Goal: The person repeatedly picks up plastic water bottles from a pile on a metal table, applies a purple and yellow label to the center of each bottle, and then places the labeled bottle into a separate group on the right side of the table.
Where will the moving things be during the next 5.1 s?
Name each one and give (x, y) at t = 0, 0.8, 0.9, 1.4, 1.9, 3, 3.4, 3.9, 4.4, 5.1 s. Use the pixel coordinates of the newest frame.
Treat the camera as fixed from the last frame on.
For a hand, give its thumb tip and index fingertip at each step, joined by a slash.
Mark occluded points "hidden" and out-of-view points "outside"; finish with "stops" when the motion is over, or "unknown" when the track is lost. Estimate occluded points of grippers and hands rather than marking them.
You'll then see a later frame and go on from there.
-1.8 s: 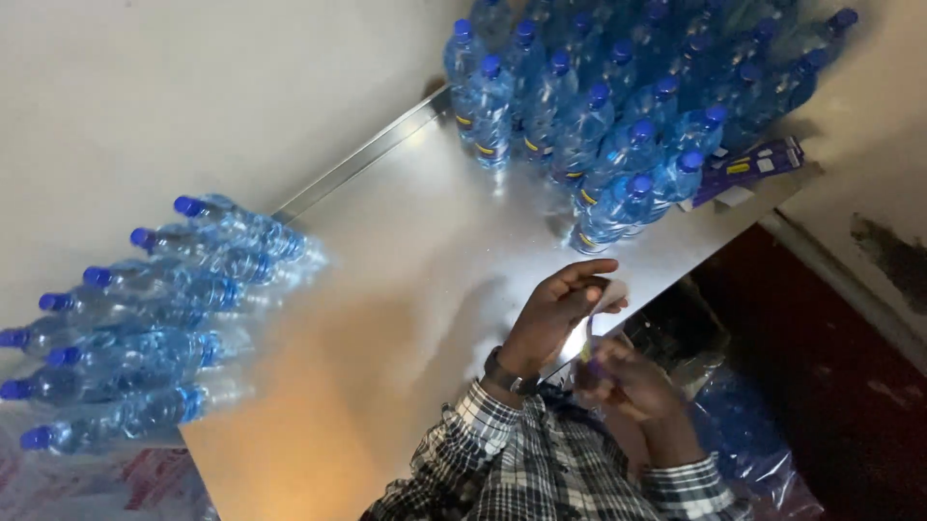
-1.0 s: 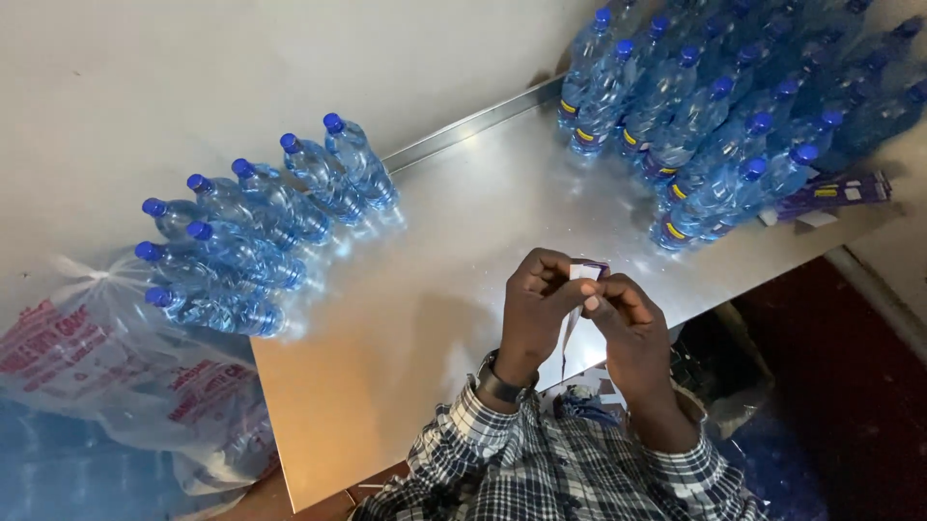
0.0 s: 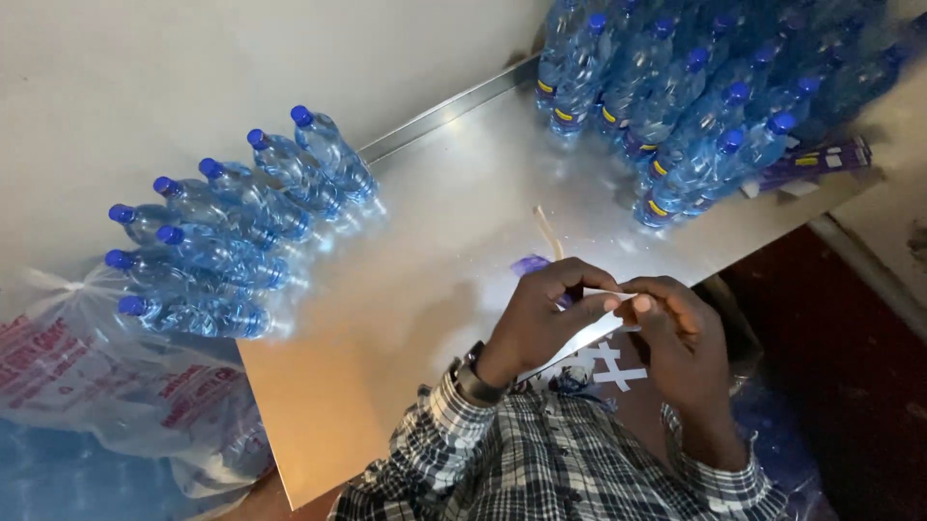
clear blue water bottle: (196, 316) (196, 316) (196, 316) (196, 316) (251, 307) (458, 318) (458, 318) (449, 320) (436, 337) (442, 324)
purple and yellow label: (579, 292) (369, 256) (380, 240) (463, 243) (523, 314) (469, 369) (467, 367) (455, 369) (443, 381) (439, 376)
left hand: (618, 299)/(617, 282) (343, 285)/(335, 276) (397, 298)/(384, 288) (364, 310)/(321, 313) (293, 300)/(247, 316) (451, 369)/(449, 377) (448, 361)/(446, 370) (435, 361)/(437, 367) (457, 415)/(444, 388) (424, 363)/(421, 379)
right hand: (638, 294)/(622, 289) (593, 392)/(597, 385) (554, 372)/(559, 369) (486, 282)/(498, 257) (549, 305)/(551, 302) (504, 343)/(509, 350) (506, 344)/(512, 352) (482, 353)/(485, 353) (454, 343)/(454, 348) (428, 311)/(434, 310)

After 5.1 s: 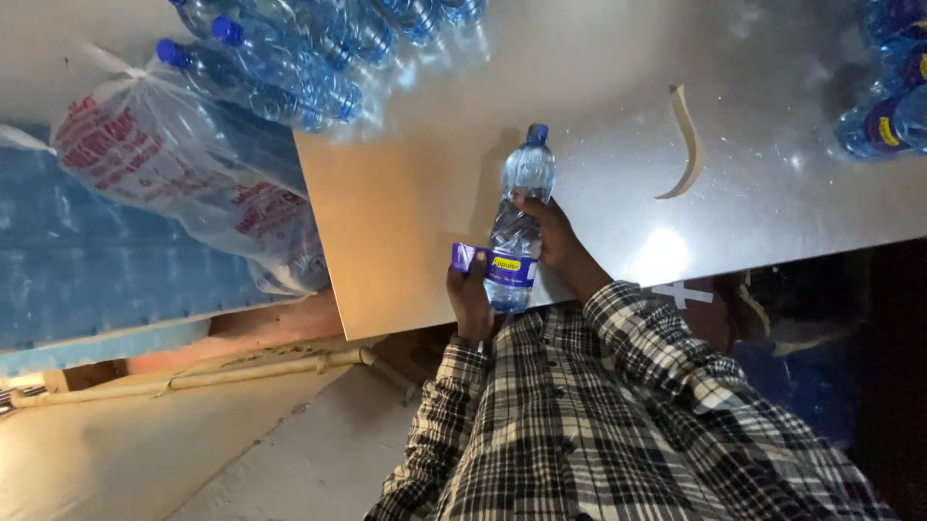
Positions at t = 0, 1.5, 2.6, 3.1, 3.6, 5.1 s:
clear blue water bottle: (521, 217) outside outside stops
purple and yellow label: (501, 266) hidden outside stops
purple and yellow label: hidden outside (798, 270) (774, 224) (717, 228) (739, 249)
left hand: (490, 252)/(482, 266) outside (877, 198)/(901, 187) (795, 210)/(768, 184) (740, 219)/(727, 213) (740, 243)/(740, 246)
right hand: (508, 195)/(514, 193) outside (798, 245)/(786, 255) (804, 252)/(804, 229) (742, 245)/(728, 252) (730, 272)/(794, 224)

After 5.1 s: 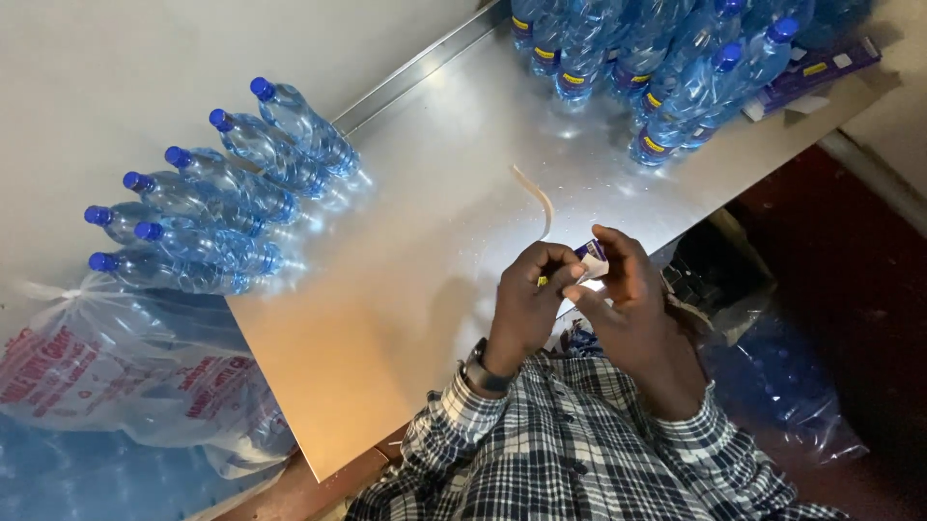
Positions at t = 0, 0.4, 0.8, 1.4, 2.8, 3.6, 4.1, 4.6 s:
clear blue water bottle: (271, 155) (271, 155) (271, 155) (271, 155) (271, 155) (431, 264) (439, 257) (439, 257)
purple and yellow label: (582, 263) (494, 243) (472, 246) (529, 275) (559, 162) (494, 252) (465, 288) (459, 311)
white label backing paper: hidden (580, 270) (570, 357) hidden hidden hidden hidden hidden
left hand: (574, 258)/(577, 260) (461, 243)/(467, 245) (444, 247)/(442, 240) (526, 274)/(519, 269) (378, 206)/(371, 217) (439, 241)/(413, 249) (456, 294)/(438, 292) (439, 317)/(442, 319)
right hand: (579, 281)/(599, 233) (609, 278)/(612, 274) (586, 359)/(598, 339) (534, 276)/(524, 275) (605, 166)/(616, 157) (517, 231)/(521, 234) (491, 267)/(495, 279) (484, 276)/(494, 294)

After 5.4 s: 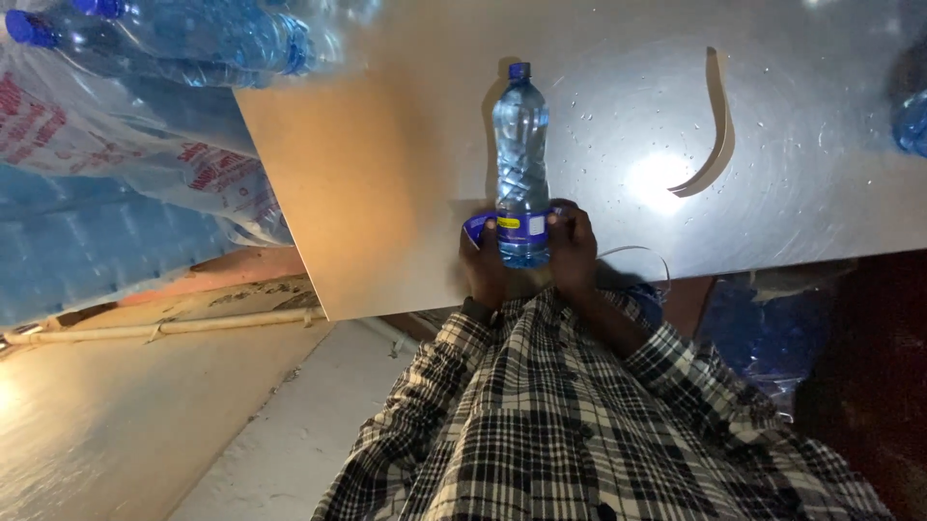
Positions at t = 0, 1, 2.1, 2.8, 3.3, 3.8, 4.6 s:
clear blue water bottle: (521, 165) (513, 192) (735, 137) outside outside stops
purple and yellow label: (514, 226) (495, 244) hidden hidden hidden outside outside
purple and yellow label: hidden hidden hidden outside outside (785, 182) (578, 340)
left hand: (495, 211)/(496, 210) (481, 229)/(472, 235) (701, 173)/(690, 94) (659, 21)/outside (557, 123)/(523, 98) (677, 194)/(696, 157) (578, 366)/(564, 301)
right hand: (554, 214)/(548, 212) (493, 152)/(508, 150) (666, 166)/(760, 85) outside (888, 144)/outside (685, 287)/(692, 279) (602, 350)/(599, 325)

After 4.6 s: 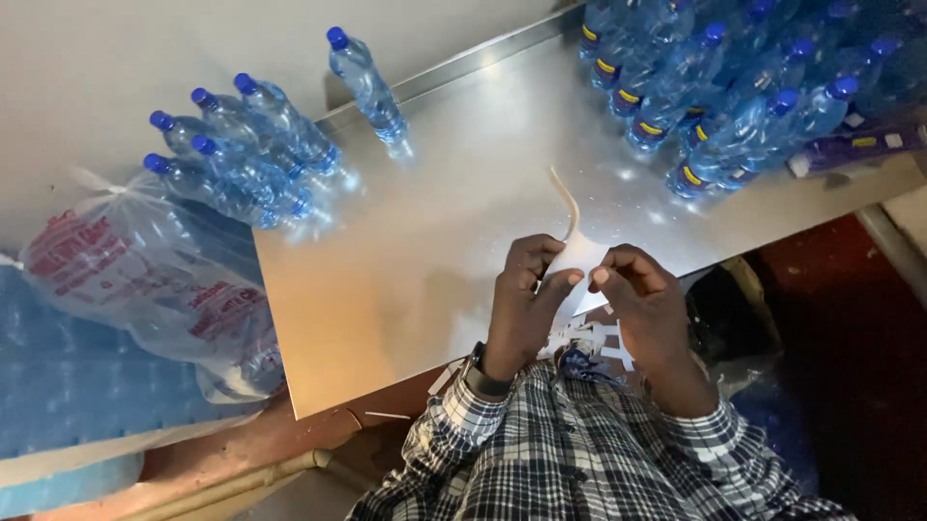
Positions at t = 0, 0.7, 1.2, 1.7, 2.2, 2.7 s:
purple and yellow label: (577, 268) (558, 294) (561, 289) (528, 281) (511, 278) (466, 289)
left hand: (580, 272)/(560, 243) (538, 277)/(540, 270) (553, 274)/(560, 282) (503, 268)/(508, 267) (473, 273)/(479, 274) (471, 278)/(468, 268)
right hand: (594, 274)/(589, 271) (579, 280)/(581, 287) (580, 285)/(581, 274) (580, 293)/(593, 261) (603, 287)/(609, 287) (559, 327)/(566, 307)

